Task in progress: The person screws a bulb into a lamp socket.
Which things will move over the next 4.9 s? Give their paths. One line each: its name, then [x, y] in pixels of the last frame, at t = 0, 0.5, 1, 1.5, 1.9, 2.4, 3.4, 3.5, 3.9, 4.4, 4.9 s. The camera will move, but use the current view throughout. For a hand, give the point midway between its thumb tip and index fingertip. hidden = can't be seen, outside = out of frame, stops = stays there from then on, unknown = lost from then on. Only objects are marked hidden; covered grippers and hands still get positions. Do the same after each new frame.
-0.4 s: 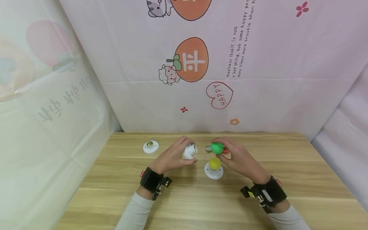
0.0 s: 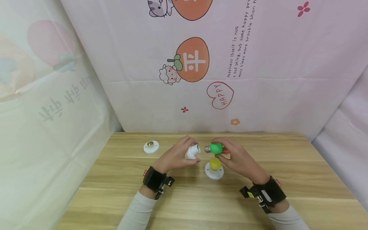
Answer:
green light bulb: [216, 148] [213, 150] [210, 151] stops
right hand: [217, 149] [214, 151] [213, 152] stops

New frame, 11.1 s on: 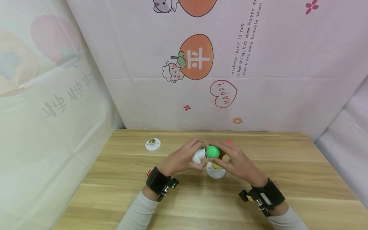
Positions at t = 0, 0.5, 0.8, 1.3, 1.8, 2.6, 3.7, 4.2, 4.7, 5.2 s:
green light bulb: [213, 152] [212, 152] [212, 153] [212, 154] [212, 154] [214, 154] [209, 153] [206, 153] [203, 153] [201, 156]
white lamp socket: [199, 155] [198, 155] [198, 155] [199, 155] [198, 156] [199, 157] [199, 158] [199, 159] [197, 159] [196, 164]
left hand: [209, 157] [208, 157] [208, 158] [209, 158] [209, 158] [210, 159] [209, 160] [210, 161] [206, 159] [199, 155]
right hand: [214, 154] [213, 153] [213, 156] [214, 156] [214, 156] [213, 156] [211, 155] [209, 155] [206, 155] [203, 157]

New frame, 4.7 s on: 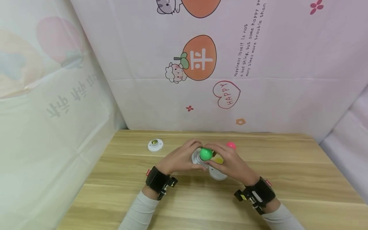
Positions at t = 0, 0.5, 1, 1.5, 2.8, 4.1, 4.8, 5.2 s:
green light bulb: [206, 154] [204, 157] [202, 159] stops
white lamp socket: [200, 160] [199, 165] [198, 167] [198, 169] stops
left hand: [209, 160] [202, 156] [198, 155] [196, 155] [197, 155] [177, 144] [170, 141] [169, 143]
right hand: [209, 156] [206, 158] [204, 161] [203, 162] [203, 162] [230, 144] [233, 145] [233, 146]

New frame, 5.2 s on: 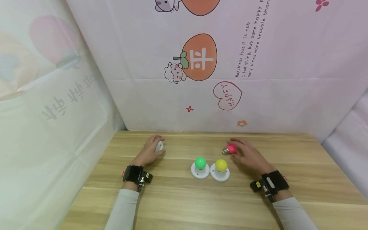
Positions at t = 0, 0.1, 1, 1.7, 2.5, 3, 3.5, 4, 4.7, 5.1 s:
white lamp socket: [159, 146] [159, 146] [159, 146] [161, 146] [170, 145] [176, 146] [183, 149] [189, 154] [195, 159] [198, 160]
pink light bulb: [231, 149] [231, 149] [233, 150] [234, 149] [232, 147] [230, 147] [225, 148] [223, 149] [217, 152] [215, 154]
left hand: [168, 145] [168, 145] [164, 146] [167, 146] [177, 146] [184, 145] [190, 150] [196, 155] [203, 160] [206, 161]
right hand: [234, 149] [234, 149] [234, 149] [234, 149] [233, 147] [231, 147] [227, 149] [224, 150] [219, 154] [217, 157]

